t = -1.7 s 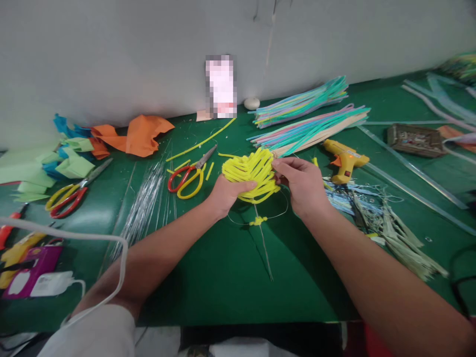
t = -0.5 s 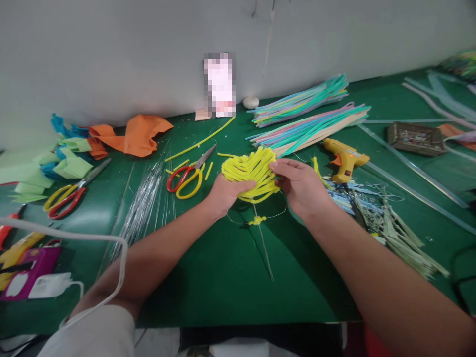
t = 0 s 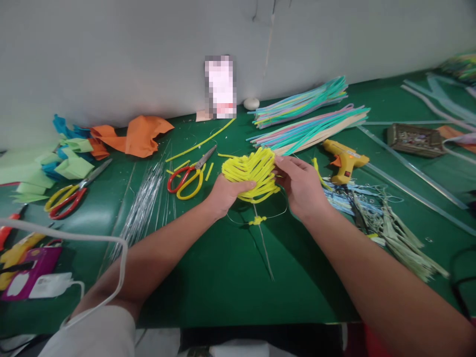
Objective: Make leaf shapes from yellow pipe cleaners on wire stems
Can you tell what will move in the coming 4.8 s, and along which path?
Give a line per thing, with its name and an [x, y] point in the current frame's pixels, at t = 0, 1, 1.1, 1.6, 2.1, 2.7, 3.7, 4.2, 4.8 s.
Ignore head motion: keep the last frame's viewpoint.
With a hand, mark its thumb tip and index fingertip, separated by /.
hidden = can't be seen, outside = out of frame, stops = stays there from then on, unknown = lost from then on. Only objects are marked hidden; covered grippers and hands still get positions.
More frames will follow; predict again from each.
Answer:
yellow pipe cleaner leaf on wire stem: [252, 176] [253, 174] [253, 173] [248, 170] [248, 171] [250, 171] [252, 171] [246, 166] [249, 168]
left hand: [261, 185]/[258, 165] [260, 182]/[259, 162] [259, 180]/[257, 161] [257, 178]/[254, 157] [257, 179]/[254, 157] [258, 180]/[256, 157] [257, 175]/[257, 160] [254, 172]/[253, 155] [260, 181]/[257, 158]
right hand: [274, 158]/[274, 163] [268, 161]/[274, 169] [270, 159]/[271, 166] [266, 166]/[268, 164] [264, 168]/[266, 164] [263, 168]/[266, 165] [264, 167]/[269, 171] [266, 169]/[268, 171] [265, 169]/[266, 168]

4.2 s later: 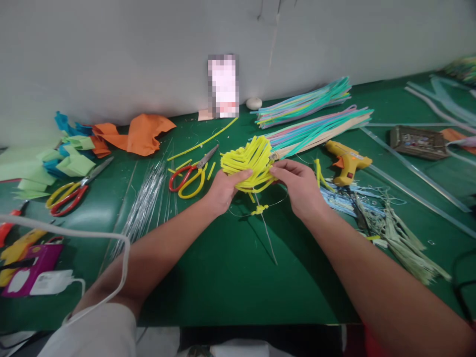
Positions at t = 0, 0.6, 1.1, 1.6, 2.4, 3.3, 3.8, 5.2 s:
yellow pipe cleaner leaf on wire stem: [249, 166] [252, 168] [250, 168] [252, 168] [248, 166] [247, 164] [246, 162] [243, 150]
left hand: [257, 172]/[255, 155] [263, 181]/[260, 158] [263, 178]/[260, 157] [263, 180]/[262, 160] [259, 177]/[255, 156] [259, 175]/[253, 153] [258, 174]/[252, 154] [259, 177]/[254, 169]
right hand: [269, 169]/[271, 172] [268, 169]/[269, 168] [265, 167]/[265, 173] [267, 168]/[271, 169] [269, 170]/[271, 170] [272, 162]/[270, 169] [271, 167]/[273, 171] [257, 173]/[260, 176]

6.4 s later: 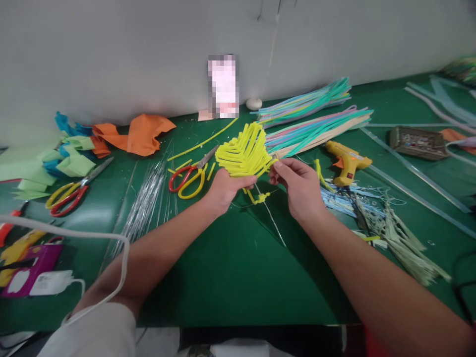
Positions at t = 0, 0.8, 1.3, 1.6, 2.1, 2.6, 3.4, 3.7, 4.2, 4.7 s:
yellow pipe cleaner leaf on wire stem: [245, 155] [247, 158] [254, 161] [252, 154] [246, 150] [258, 143] [255, 143] [254, 142] [252, 146] [249, 147]
left hand: [260, 179]/[256, 171] [263, 185]/[261, 173] [267, 185]/[263, 179] [264, 182]/[260, 178] [257, 173]/[253, 171] [253, 170]/[249, 171] [248, 164]/[244, 167] [247, 163]/[241, 165] [248, 166]/[243, 165] [243, 167]/[241, 167]
right hand: [275, 162]/[274, 168] [272, 164]/[273, 165] [277, 163]/[283, 172] [275, 161]/[277, 168] [254, 180]/[259, 185] [262, 172]/[267, 178] [256, 177]/[260, 182] [255, 177]/[259, 181] [253, 180]/[257, 185] [264, 172]/[268, 157]

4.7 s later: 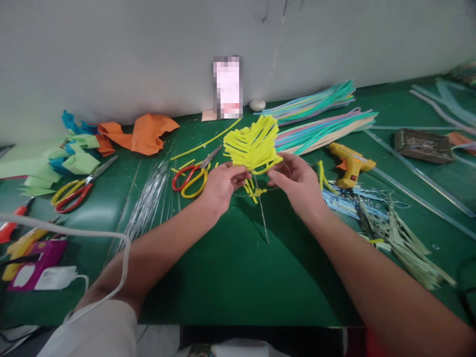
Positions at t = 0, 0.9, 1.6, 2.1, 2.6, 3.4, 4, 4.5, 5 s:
yellow pipe cleaner leaf on wire stem: [253, 148] [265, 178] [266, 176] [267, 170] [268, 167] [269, 167] [269, 166] [269, 166] [266, 170]
left hand: [246, 168]/[244, 167] [257, 188]/[252, 185] [259, 187]/[254, 184] [258, 174]/[252, 179] [258, 172]/[253, 173] [263, 170]/[256, 171] [264, 174]/[255, 177] [264, 173]/[257, 177] [254, 161]/[253, 149]
right hand: [268, 172]/[271, 157] [264, 196]/[259, 159] [263, 193]/[260, 162] [266, 187]/[266, 152] [267, 182]/[266, 153] [267, 180]/[268, 152] [266, 181]/[267, 150] [265, 182]/[268, 150] [258, 181]/[262, 159]

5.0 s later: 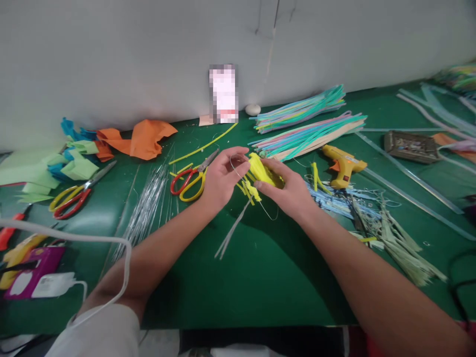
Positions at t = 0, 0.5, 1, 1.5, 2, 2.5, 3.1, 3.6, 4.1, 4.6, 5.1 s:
yellow pipe cleaner leaf on wire stem: [261, 173] [262, 192] [264, 190] [250, 174] [253, 183] [254, 183] [257, 188] stops
left hand: [249, 165]/[249, 153] [259, 169]/[256, 174] [256, 168]/[252, 167] [237, 156]/[234, 157] [249, 164]/[246, 166] [246, 162]/[249, 165] [254, 173]/[254, 169] [257, 175]/[259, 172] [255, 176]/[260, 172] [257, 177]/[262, 172] [256, 178]/[261, 168]
right hand: [254, 183]/[258, 162] [261, 178]/[242, 186] [272, 167]/[243, 184] [280, 164]/[273, 172] [264, 172]/[267, 173] [268, 171]/[272, 172] [272, 171]/[278, 163] [264, 177]/[262, 178] [262, 178]/[263, 185] [262, 178]/[265, 187] [263, 178]/[261, 175]

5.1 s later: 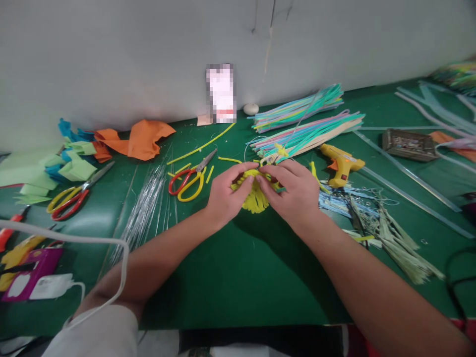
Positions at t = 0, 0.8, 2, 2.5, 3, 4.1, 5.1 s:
yellow pipe cleaner leaf on wire stem: [254, 191] [251, 181] [254, 172] [254, 169] [262, 171] [259, 184] [258, 181]
left hand: [254, 177]/[258, 167] [241, 168]/[239, 162] [241, 160]/[246, 164] [246, 168]/[237, 152] [257, 194]/[252, 161] [214, 156]/[218, 153] [135, 125]/[141, 132]
right hand: [261, 177]/[258, 174] [263, 170]/[263, 172] [274, 165]/[270, 160] [273, 168]/[272, 166] [275, 159]/[264, 161] [265, 167]/[263, 170] [275, 161]/[272, 162]

